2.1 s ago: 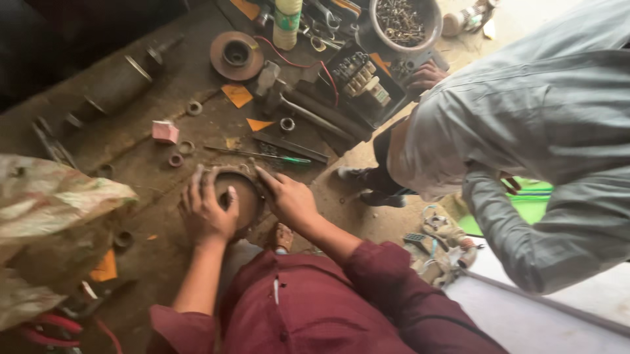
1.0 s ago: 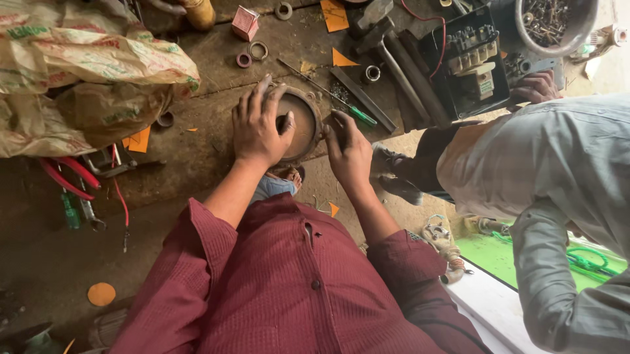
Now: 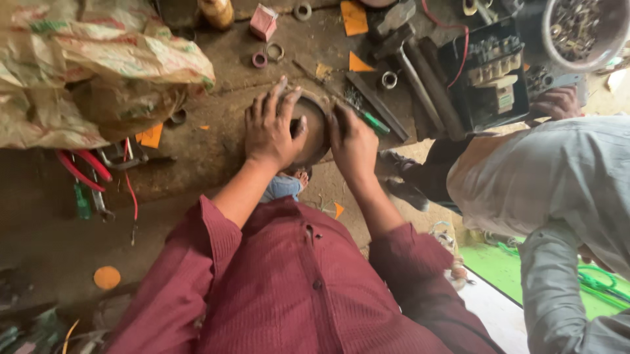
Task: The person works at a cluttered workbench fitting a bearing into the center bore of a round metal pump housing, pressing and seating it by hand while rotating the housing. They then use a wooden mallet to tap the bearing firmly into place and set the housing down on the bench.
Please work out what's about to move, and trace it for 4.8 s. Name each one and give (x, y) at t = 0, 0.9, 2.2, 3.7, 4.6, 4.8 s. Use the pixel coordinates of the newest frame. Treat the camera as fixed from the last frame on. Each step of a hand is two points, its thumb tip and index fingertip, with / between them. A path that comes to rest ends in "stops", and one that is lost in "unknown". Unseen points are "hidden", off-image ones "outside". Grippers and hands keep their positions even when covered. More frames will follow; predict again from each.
round metal pump housing: (298, 127) (301, 125) (277, 119) (283, 117) (279, 115) (284, 111)
left hand: (303, 121)/(297, 87) (305, 120)/(300, 87) (280, 100)/(256, 66) (276, 83)/(264, 58) (284, 80)/(274, 57) (283, 79)/(270, 57)
right hand: (330, 114)/(336, 100) (341, 136)/(348, 120) (309, 171)/(326, 158) (325, 141)/(332, 123) (356, 131)/(356, 114) (345, 136)/(346, 114)

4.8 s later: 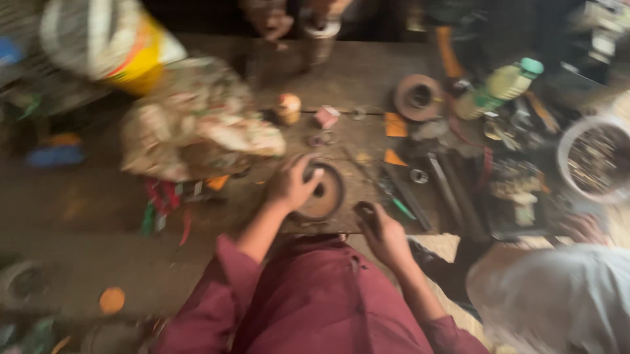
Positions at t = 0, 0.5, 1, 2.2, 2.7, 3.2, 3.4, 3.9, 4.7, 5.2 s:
left hand: (320, 171)/(315, 154) (271, 203)/(273, 185) outside outside unknown
right hand: (359, 221)/(363, 204) (348, 219)/(357, 206) (342, 221)/(355, 209) (338, 226)/(352, 214) (332, 250)/(344, 239) (336, 281)/(348, 269) (321, 284)/(334, 271) (319, 233)/(330, 220) (328, 212)/(346, 200) (329, 216)/(346, 202)

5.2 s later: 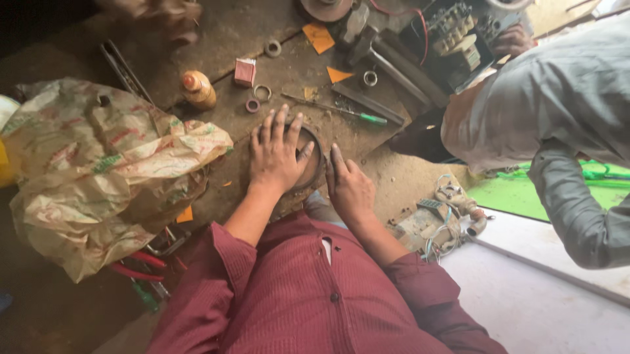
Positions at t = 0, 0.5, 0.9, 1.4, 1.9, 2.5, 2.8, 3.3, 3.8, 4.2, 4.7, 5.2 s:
left hand: (313, 143)/(299, 110) (313, 143)/(300, 110) (315, 143)/(302, 109) (314, 141)/(299, 107) (316, 139)/(300, 104) (315, 141)/(300, 107) (314, 143)/(300, 111) (304, 134)/(285, 115) (304, 133)/(287, 110) (303, 133)/(288, 106) (301, 137)/(286, 108) (300, 137)/(286, 111)
right hand: (327, 164)/(333, 142) (326, 162)/(334, 141) (327, 161)/(333, 140) (328, 156)/(334, 133) (323, 143)/(325, 120) (333, 146)/(328, 117) (332, 146)/(329, 119) (335, 145)/(332, 122) (353, 161)/(336, 129) (340, 166)/(334, 141) (335, 171)/(335, 144) (334, 177)/(333, 144)

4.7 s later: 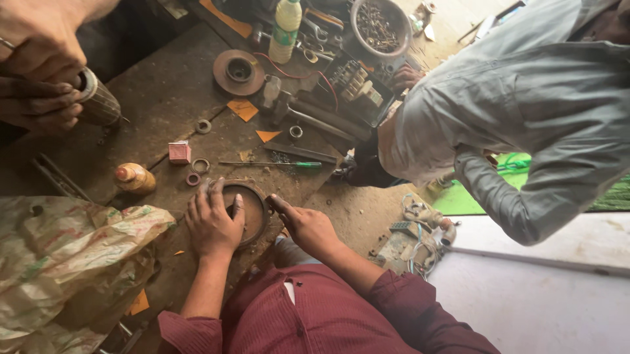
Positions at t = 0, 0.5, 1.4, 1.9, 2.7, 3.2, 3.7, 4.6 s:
left hand: (240, 196)/(219, 174) (239, 197)/(220, 176) (240, 199)/(220, 177) (240, 199)/(220, 178) (259, 209)/(246, 185) (246, 195)/(224, 168) (244, 196)/(219, 168) (246, 187)/(222, 161)

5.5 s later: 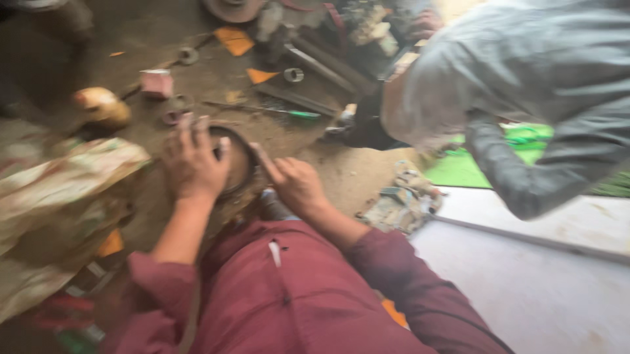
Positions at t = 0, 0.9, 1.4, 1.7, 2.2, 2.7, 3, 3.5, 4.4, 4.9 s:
round metal pump housing: (220, 162) (222, 162) (224, 161) (223, 156) (225, 156) (221, 156) (226, 158) (219, 152) (210, 151) (210, 153)
left hand: (228, 133)/(204, 106) (233, 139)/(199, 106) (233, 138)/(203, 103) (233, 133)/(202, 101) (226, 129)/(194, 102) (223, 131)/(193, 109) (225, 125)/(197, 100) (208, 123)/(188, 99) (203, 120)/(176, 97) (223, 126)/(196, 97)
right hand: (268, 176)/(252, 138) (266, 157)/(241, 124) (268, 158)/(245, 127) (262, 148)/(242, 113) (277, 157)/(251, 126) (272, 147)/(244, 116) (270, 141)/(268, 142) (263, 135)/(237, 115) (268, 164)/(257, 143) (258, 144)/(258, 127)

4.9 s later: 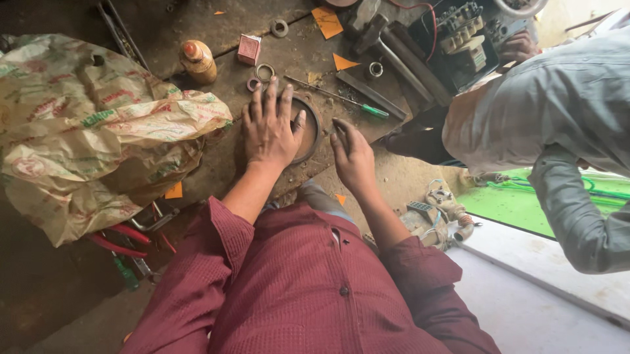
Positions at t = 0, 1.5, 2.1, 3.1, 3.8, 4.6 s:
round metal pump housing: (286, 131) (289, 126) (295, 136) stops
left hand: (305, 108)/(288, 74) (303, 107)/(290, 75) (315, 122)/(308, 82) (312, 123)/(304, 87) stops
right hand: (333, 132)/(337, 115) (322, 113)/(319, 85) (327, 132)/(331, 115) (332, 140)/(336, 127) (332, 156)/(333, 142) (352, 128)/(359, 110)

